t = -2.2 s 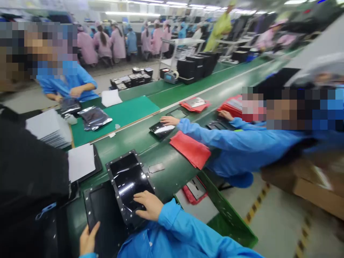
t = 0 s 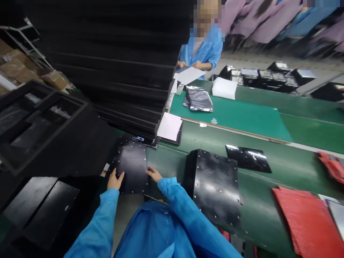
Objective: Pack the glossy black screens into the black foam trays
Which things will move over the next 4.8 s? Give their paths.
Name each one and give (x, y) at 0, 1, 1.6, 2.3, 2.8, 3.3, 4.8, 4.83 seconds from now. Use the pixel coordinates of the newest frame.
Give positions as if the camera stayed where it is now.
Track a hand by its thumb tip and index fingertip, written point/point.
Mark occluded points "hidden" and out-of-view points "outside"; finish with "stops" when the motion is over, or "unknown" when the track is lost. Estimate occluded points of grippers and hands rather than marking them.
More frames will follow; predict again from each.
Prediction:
black studded jig cover: (132, 167) (254, 200) (247, 190) (247, 190) (201, 182) hidden (164, 173) (164, 173)
black studded jig base: hidden hidden hidden hidden (235, 197) (210, 194) (218, 186) (218, 186)
glossy black screen: hidden hidden hidden hidden (253, 202) (227, 195) hidden hidden
flat metal pry tool: (246, 196) (246, 196) (238, 195) (235, 196) (239, 203) stops
left hand: (123, 171)/(116, 167) (205, 179)/(195, 164) (242, 212)/(232, 186) (255, 224)/(236, 188) (212, 195)/(201, 169) (198, 183)/(192, 171) outside outside
right hand: (144, 170)/(144, 168) (238, 199)/(235, 185) (244, 201)/(242, 190) (250, 204)/(241, 191) (242, 200)/(236, 184) (264, 201)/(240, 190) unknown

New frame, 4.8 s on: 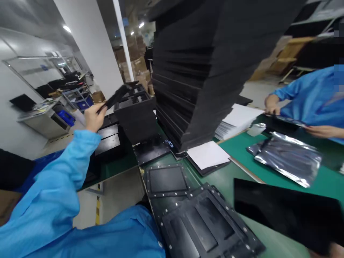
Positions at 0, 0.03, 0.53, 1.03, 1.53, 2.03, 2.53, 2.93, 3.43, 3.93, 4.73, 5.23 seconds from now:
black studded jig cover: (167, 181) (167, 181) (167, 181) (167, 181) (167, 181) (167, 181) (167, 181) (167, 181) (167, 181) (167, 181) (169, 184) (197, 222)
glossy black screen: (117, 97) (119, 95) (130, 91) (141, 97) (141, 97) hidden hidden hidden hidden hidden hidden hidden
glossy black screen: hidden hidden hidden (198, 228) (197, 222) (204, 226) (200, 225) (200, 223) (204, 226) (204, 226) (204, 226) hidden
left hand: (108, 108)/(107, 106) (111, 104)/(111, 102) (132, 103)/(131, 103) (146, 152)/(146, 155) (158, 224)/(178, 201) (173, 216)/(179, 200) (213, 193)/(214, 182) (219, 191)/(218, 185) (174, 236)/(178, 242) (171, 221)/(180, 223) (169, 175)/(171, 166) (177, 247)/(186, 246)

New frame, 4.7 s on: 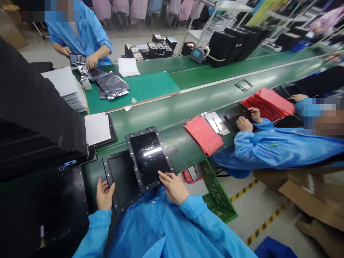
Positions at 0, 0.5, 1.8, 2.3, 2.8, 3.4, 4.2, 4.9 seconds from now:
black studded jig cover: (122, 179) (152, 162) (152, 158) (152, 158) (152, 158) hidden hidden hidden
black studded jig cover: (63, 204) (63, 204) (63, 204) (76, 200) (71, 207) (155, 162) (152, 156) hidden
flat metal pry tool: (172, 150) (172, 150) (172, 150) (172, 150) (172, 150) (172, 150) (170, 150) (182, 150)
left hand: (113, 179)/(103, 174) (167, 184)/(164, 176) (122, 192)/(117, 186) (62, 217)/(52, 219) (45, 222)/(49, 216) (145, 165)/(136, 158) (174, 162)/(160, 149) (137, 167)/(125, 159)
right hand: (165, 187)/(155, 177) (164, 157)/(157, 157) (156, 131)/(155, 128) (88, 196)/(93, 188) (86, 209)/(90, 193) (176, 155)/(174, 144) (174, 153)/(169, 146) (165, 156)/(162, 145)

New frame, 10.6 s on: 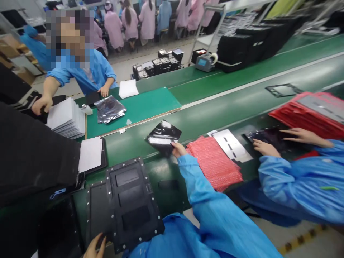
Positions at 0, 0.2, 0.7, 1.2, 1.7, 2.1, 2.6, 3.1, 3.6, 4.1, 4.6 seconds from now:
black studded jig cover: (101, 213) (101, 213) (101, 213) (101, 213) (101, 213) (101, 213) (101, 213) (101, 213) (101, 213) (107, 207) (105, 216)
glossy black screen: (164, 138) (166, 178) (135, 194) (131, 194) (134, 196) (136, 195) (135, 199) (135, 194) stops
left hand: (104, 233)/(104, 227) (110, 219)/(106, 207) (104, 227)/(105, 214) (121, 243)/(111, 210) (121, 235)/(110, 213) (120, 222)/(109, 204) (112, 172)/(112, 168) (139, 247)/(141, 238) (131, 243)/(132, 230) (101, 213)/(94, 207) (109, 246)/(110, 220)
right hand: (170, 139)/(169, 140) (175, 174)/(173, 166) (141, 193)/(143, 183) (140, 199)/(141, 185) (155, 215)/(156, 196) (152, 213)/(154, 191) (137, 163)/(138, 160) (132, 167)/(130, 163) (125, 175)/(121, 172) (156, 247)/(140, 225) (113, 229)/(114, 214)

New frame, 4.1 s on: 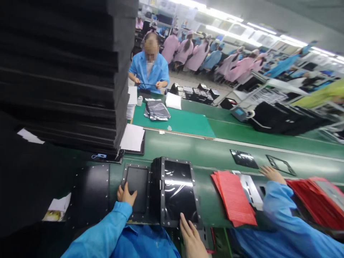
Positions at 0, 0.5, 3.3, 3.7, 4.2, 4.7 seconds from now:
black studded jig cover: (137, 189) (168, 197) hidden hidden hidden hidden
black studded jig cover: (90, 193) (90, 193) (90, 193) (90, 193) (147, 179) hidden
black studded jig base: hidden hidden hidden hidden (207, 203) (199, 202)
glossy black screen: hidden hidden hidden hidden (205, 202) (198, 201)
flat metal pry tool: (199, 199) (199, 199) (203, 188) (196, 189) (197, 182) (217, 199)
left hand: (133, 192)/(125, 184) (173, 221)/(170, 201) (185, 189)/(175, 172) (185, 188)/(173, 171) (202, 206)/(184, 175) (170, 187)/(158, 178)
right hand: (192, 243)/(176, 218) (183, 209)/(173, 197) (199, 189)/(197, 183) (202, 195)/(196, 189) (194, 182)/(192, 178) (193, 199)/(191, 185)

